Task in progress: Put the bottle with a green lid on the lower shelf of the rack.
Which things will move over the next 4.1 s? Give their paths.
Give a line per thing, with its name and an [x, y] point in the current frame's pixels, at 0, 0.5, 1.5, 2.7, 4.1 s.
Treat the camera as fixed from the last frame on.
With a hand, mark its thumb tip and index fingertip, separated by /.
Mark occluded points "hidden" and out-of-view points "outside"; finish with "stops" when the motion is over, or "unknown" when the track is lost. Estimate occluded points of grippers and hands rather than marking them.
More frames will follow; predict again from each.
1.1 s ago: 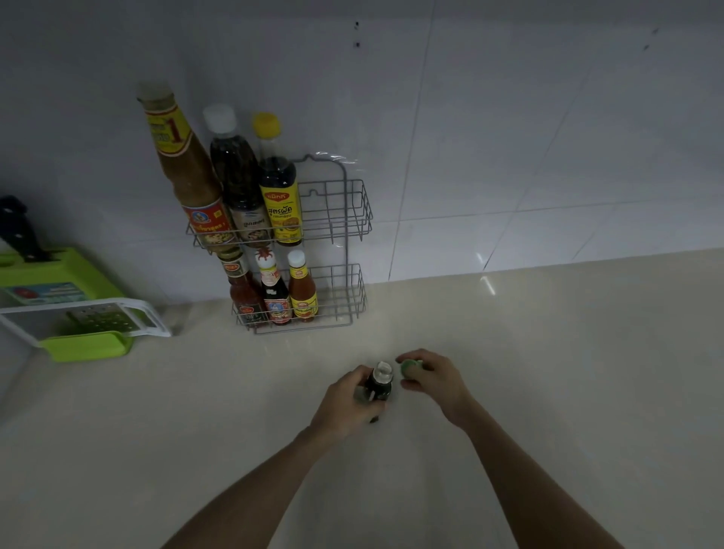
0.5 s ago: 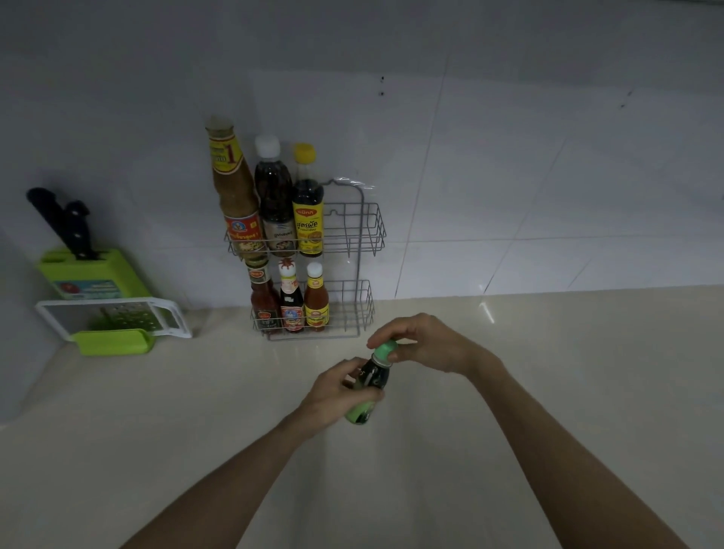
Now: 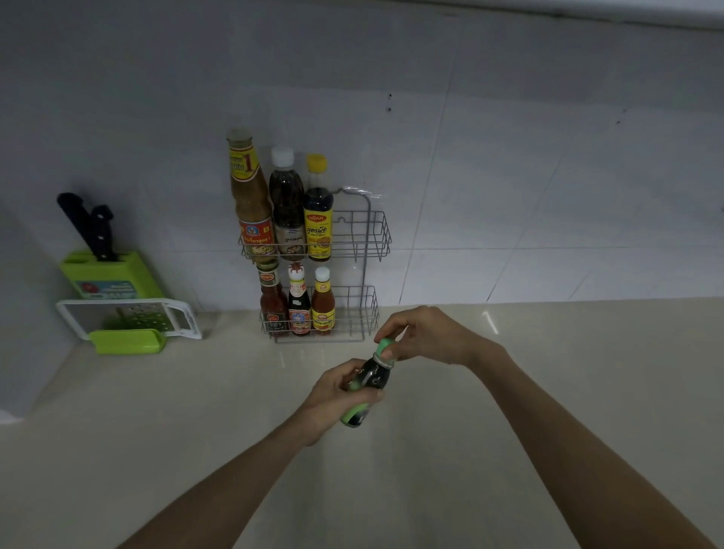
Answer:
small dark sauce bottle with green label: [365, 389] [367, 385] [347, 374] [342, 401] [359, 294]
green bottle lid: [386, 346] [381, 338] [368, 330] [373, 345] [373, 282]
left hand: [386, 395]/[383, 372] [381, 390]/[385, 370] [370, 385]/[364, 378] [366, 414]/[369, 406] [330, 347]/[306, 304]
right hand: [384, 353]/[378, 338] [381, 343]/[374, 330] [346, 334]/[367, 343] [358, 339]/[372, 345] [350, 306]/[362, 287]

